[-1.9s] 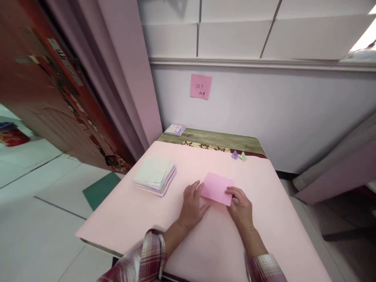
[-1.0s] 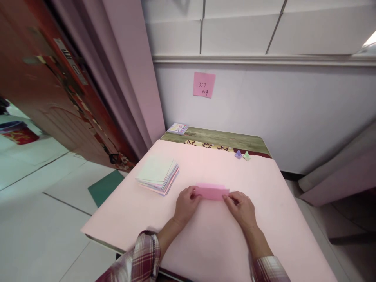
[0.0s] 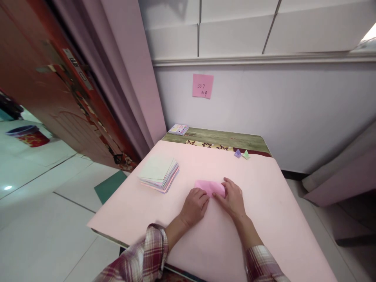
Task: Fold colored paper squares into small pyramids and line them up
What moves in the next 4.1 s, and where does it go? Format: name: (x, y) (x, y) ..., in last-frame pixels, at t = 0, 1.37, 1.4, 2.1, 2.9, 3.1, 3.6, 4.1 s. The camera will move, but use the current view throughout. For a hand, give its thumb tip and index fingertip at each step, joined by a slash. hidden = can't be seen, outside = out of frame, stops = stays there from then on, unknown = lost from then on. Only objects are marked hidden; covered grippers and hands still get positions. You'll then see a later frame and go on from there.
pink paper square: (210, 189) (221, 182) (222, 181) (210, 185) (210, 187) (209, 186) (210, 187) (212, 188)
left hand: (208, 201)/(212, 200) (206, 194)/(205, 195) (208, 194)/(207, 194) (214, 187)/(211, 181) (209, 188)/(210, 185) (208, 188)/(209, 186) (212, 192)/(213, 189) (213, 194)/(213, 192)
right hand: (217, 192)/(221, 185) (228, 187)/(227, 189) (229, 187)/(228, 188) (222, 195)/(221, 181) (222, 197)/(222, 195) (221, 196)/(221, 193) (220, 191)/(223, 188) (219, 193)/(218, 196)

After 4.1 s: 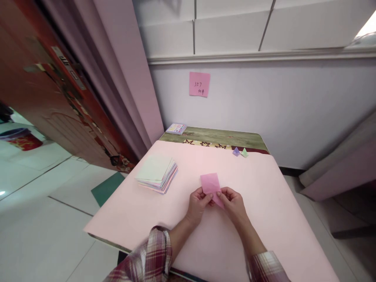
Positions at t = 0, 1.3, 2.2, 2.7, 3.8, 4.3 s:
pink paper square: (211, 188) (211, 191) (212, 190) (211, 191) (212, 200) (218, 187)
left hand: (213, 194)/(212, 192) (209, 190)/(207, 193) (213, 195)/(213, 197) (212, 197)/(212, 200) (211, 185)/(211, 191) (214, 193)/(214, 192)
right hand: (218, 193)/(218, 195) (220, 199)/(216, 193) (219, 191)/(222, 187) (216, 195)/(215, 196) (215, 197)/(218, 203) (222, 190)/(222, 192)

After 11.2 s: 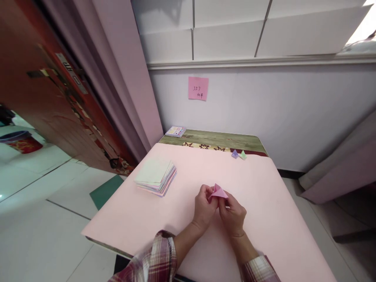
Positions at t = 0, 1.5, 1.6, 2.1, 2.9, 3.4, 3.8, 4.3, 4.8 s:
pink paper square: (219, 193) (210, 194) (210, 196) (206, 192) stops
left hand: (219, 195)/(213, 195) (203, 185)/(210, 188) (204, 186)/(208, 190) (202, 188)/(201, 186) (197, 188)/(201, 188) (198, 191)/(201, 187) (199, 187)/(201, 189) (202, 193)/(203, 189) (204, 196)/(204, 188)
right hand: (222, 195)/(220, 191) (223, 200)/(214, 189) (221, 200)/(213, 190) (215, 190)/(215, 188) (212, 196)/(211, 191) (212, 196)/(212, 190) (210, 197)/(212, 191) (213, 191)/(213, 195) (214, 191)/(213, 195)

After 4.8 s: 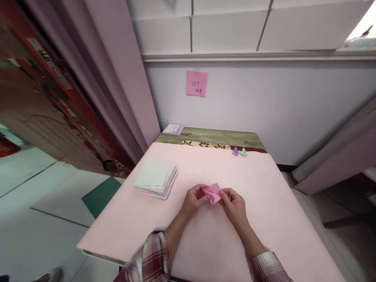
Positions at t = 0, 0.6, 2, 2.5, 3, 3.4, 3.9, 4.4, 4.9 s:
pink paper square: (213, 193) (210, 195) (221, 195) (216, 197) (217, 197) (220, 196) (218, 194) (219, 197) (221, 203)
left hand: (211, 197)/(210, 189) (207, 191)/(207, 190) (217, 191)/(214, 194) (213, 191)/(213, 192) (217, 194)/(218, 195) (218, 194)/(215, 197) (220, 196)/(216, 197) (222, 200)/(217, 202) (219, 195)/(215, 198)
right hand: (220, 192)/(219, 196) (218, 195)/(219, 189) (223, 194)/(218, 192) (221, 200)/(216, 194) (220, 199)/(224, 192) (227, 193)/(220, 195) (223, 196)/(222, 197) stops

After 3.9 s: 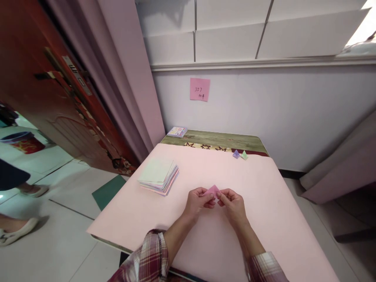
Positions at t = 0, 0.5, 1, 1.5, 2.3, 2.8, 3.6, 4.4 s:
pink paper square: (213, 192) (214, 195) (216, 200) (215, 193) (213, 195) (211, 194) (212, 189) (216, 184)
left hand: (215, 193)/(211, 195) (217, 196)/(212, 200) (214, 192)/(211, 195) (220, 198)/(215, 203) (214, 191)/(216, 192) (213, 190)/(212, 192) (214, 192)/(214, 193) (215, 187)/(219, 188)
right hand: (218, 193)/(218, 196) (216, 195)/(215, 198) (218, 194)/(219, 199) (219, 192)/(219, 194) (217, 194)/(215, 192) (213, 196)/(213, 192) (218, 196)/(214, 190) (219, 189)/(215, 183)

